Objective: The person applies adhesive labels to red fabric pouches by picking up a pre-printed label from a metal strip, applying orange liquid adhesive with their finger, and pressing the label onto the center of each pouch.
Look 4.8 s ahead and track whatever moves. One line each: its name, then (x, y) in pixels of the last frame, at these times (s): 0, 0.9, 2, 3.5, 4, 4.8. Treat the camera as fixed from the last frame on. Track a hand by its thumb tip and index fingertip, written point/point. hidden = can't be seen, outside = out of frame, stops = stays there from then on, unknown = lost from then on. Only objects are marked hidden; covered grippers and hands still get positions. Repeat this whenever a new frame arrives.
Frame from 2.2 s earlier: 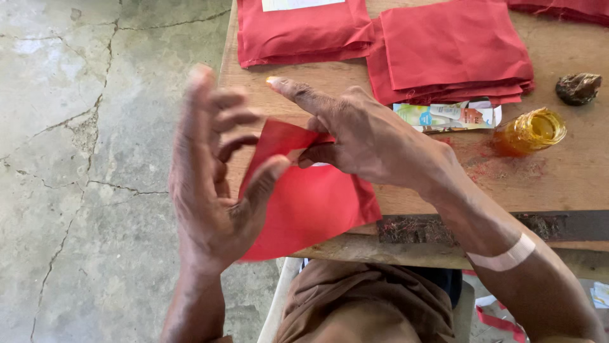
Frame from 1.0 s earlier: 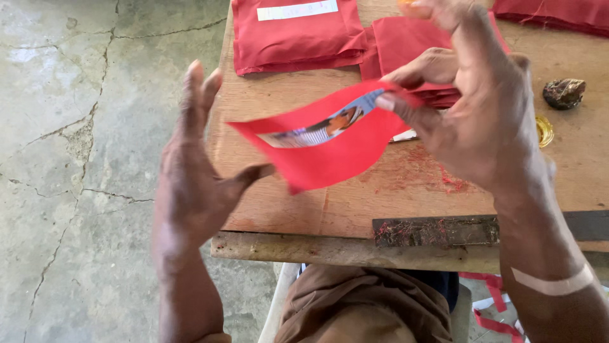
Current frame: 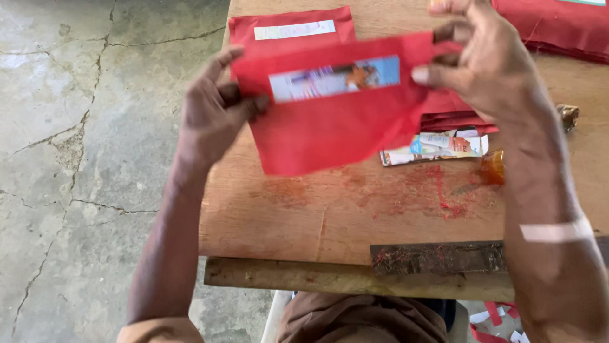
red fabric pouch with label: (333, 105) (297, 41) (316, 40) stops
printed paper label strip: (436, 146) (436, 146) (456, 137) (475, 117) (496, 220) (500, 246)
left hand: (260, 98)/(235, 50) (244, 18)/outside (410, 136)/(431, 125) (432, 140)/(446, 128) (463, 236)/(484, 230) (471, 250)/(485, 239)
right hand: (416, 71)/(435, 14) (354, 46)/(353, 5) (450, 218)/(473, 161) (531, 199)/(549, 154) outside (504, 306)/(543, 247)

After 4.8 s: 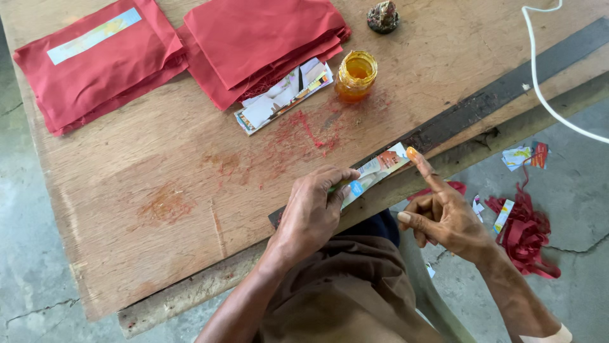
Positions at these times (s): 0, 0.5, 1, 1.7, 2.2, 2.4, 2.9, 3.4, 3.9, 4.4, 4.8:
left hand: (348, 190)/(355, 173) (340, 187)/(348, 173) (298, 180)/(298, 163) (301, 191)/(300, 170) (299, 191)/(298, 170) (291, 191)/(293, 167) (289, 195)/(285, 180) (323, 224)/(319, 202) (324, 214)/(323, 200) (327, 208)/(327, 201) (327, 205)/(317, 186)
right hand: (403, 220)/(416, 152) (379, 237)/(387, 164) (344, 263)/(336, 204) (393, 207)/(405, 135) (365, 232)/(356, 166) (356, 240)/(333, 181) (369, 232)/(334, 185) (382, 224)/(345, 181) (424, 197)/(411, 142) (359, 213)/(359, 176) (332, 199)/(336, 186)

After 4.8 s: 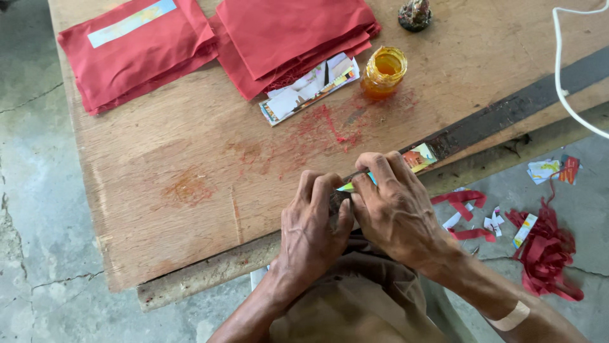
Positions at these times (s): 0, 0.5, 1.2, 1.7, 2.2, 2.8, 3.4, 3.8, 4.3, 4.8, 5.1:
red fabric pouch: (295, 28) (295, 28) (295, 28) (295, 28) (295, 28) (303, 21) (298, 13) (249, 135) (209, 203) (204, 204) (204, 204)
printed paper label strip: (395, 166) (437, 150) (389, 192) (405, 183) (407, 185) (380, 190) (379, 192) (382, 191) (363, 194) (325, 230) (297, 191)
left hand: (347, 203)/(338, 183) (341, 195)/(328, 203) (318, 210)/(330, 195) (338, 223)/(330, 169) (326, 170)/(324, 172) (251, 27)/(239, 33) (271, 18)/outside (209, 177)/(191, 140) (181, 254)/(151, 215) (177, 241)/(218, 208) (225, 241)/(249, 220)
right hand: (352, 197)/(357, 184) (466, 152)/(475, 146) (422, 189)/(431, 173) (437, 183)/(448, 166) (441, 185)/(453, 169) (409, 191)/(414, 176) (408, 195)/(414, 178) (407, 195)/(414, 179) (383, 197)/(390, 182) (356, 225)/(343, 204) (345, 164)/(339, 156)

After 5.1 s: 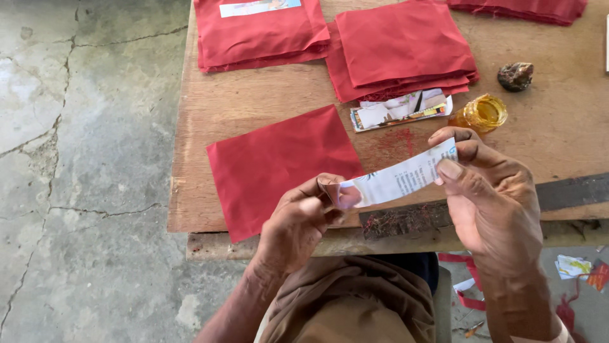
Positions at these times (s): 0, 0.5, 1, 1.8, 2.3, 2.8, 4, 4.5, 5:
printed paper label strip: (392, 181) (275, 123) (264, 129) (262, 133) (252, 130) stops
left hand: (319, 200)/(337, 192) (236, 155)/(235, 155) (233, 160)/(227, 163) (249, 160)/(220, 156) (238, 157)/(209, 151) (239, 159)/(183, 121) (219, 144)/(185, 109) (271, 140)/(279, 81) (219, 142)/(176, 101)
right hand: (453, 171)/(451, 162) (344, 118)/(345, 117) (317, 131)/(322, 129) (316, 130)/(325, 129) (358, 116)/(354, 82) (337, 155)/(329, 103) (339, 151)/(333, 95) (336, 155)/(329, 101) (349, 136)/(355, 80)

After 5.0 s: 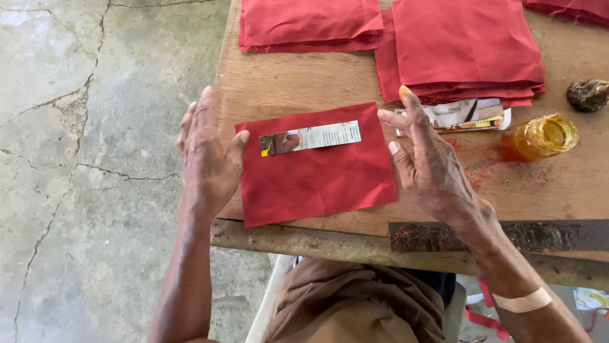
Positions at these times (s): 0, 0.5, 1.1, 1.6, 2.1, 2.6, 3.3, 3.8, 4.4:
red fabric pouch: (316, 164) (316, 164) (316, 164) (316, 164) (316, 164) (316, 164) (310, 164) (307, 197) (287, 136)
printed paper label strip: (310, 138) (310, 138) (310, 138) (310, 138) (310, 138) (310, 138) (302, 141) (297, 172) (311, 123)
left hand: (247, 135)/(207, 87) (242, 144)/(183, 100) (225, 136)/(179, 102) (277, 146)/(203, 94) (251, 133)/(202, 95) (319, 162)/(294, 121) (253, 153)/(227, 110) (281, 141)/(241, 65) (238, 96)/(127, 13)
right hand: (390, 144)/(409, 84) (375, 155)/(390, 90) (397, 138)/(417, 81) (275, 179)/(280, 122) (380, 153)/(400, 99) (362, 158)/(359, 113) (362, 155)/(383, 103) (304, 165)/(276, 55) (348, 123)/(363, 33)

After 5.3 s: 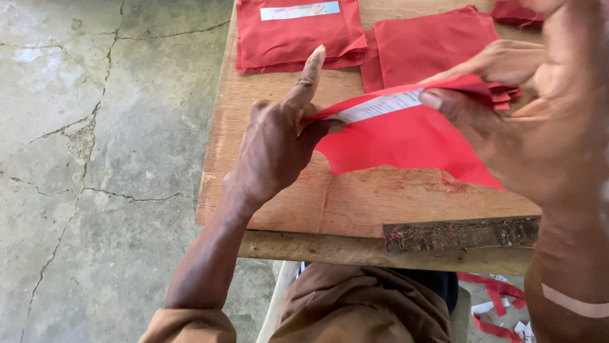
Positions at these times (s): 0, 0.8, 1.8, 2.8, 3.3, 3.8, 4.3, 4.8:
red fabric pouch: (404, 133) (323, 22) (301, 24) stops
printed paper label strip: (376, 107) outside (300, 8) stops
whitish printed paper label strip: hidden hidden (438, 107) (452, 107) (464, 115) (470, 107) (477, 125) (561, 123)
left hand: (337, 124)/(313, 44) outside (339, 70)/(337, 40) (405, 121)/(410, 108) (420, 132)/(423, 98) (421, 118)/(447, 70) (421, 130)/(440, 101) (432, 128)/(430, 47)
right hand: (435, 92)/(491, 18) outside (501, 184)/(511, 149) (525, 194)/(549, 146) (507, 171)/(521, 135) (528, 173)/(542, 127) (522, 177)/(537, 132) (574, 221)/outside

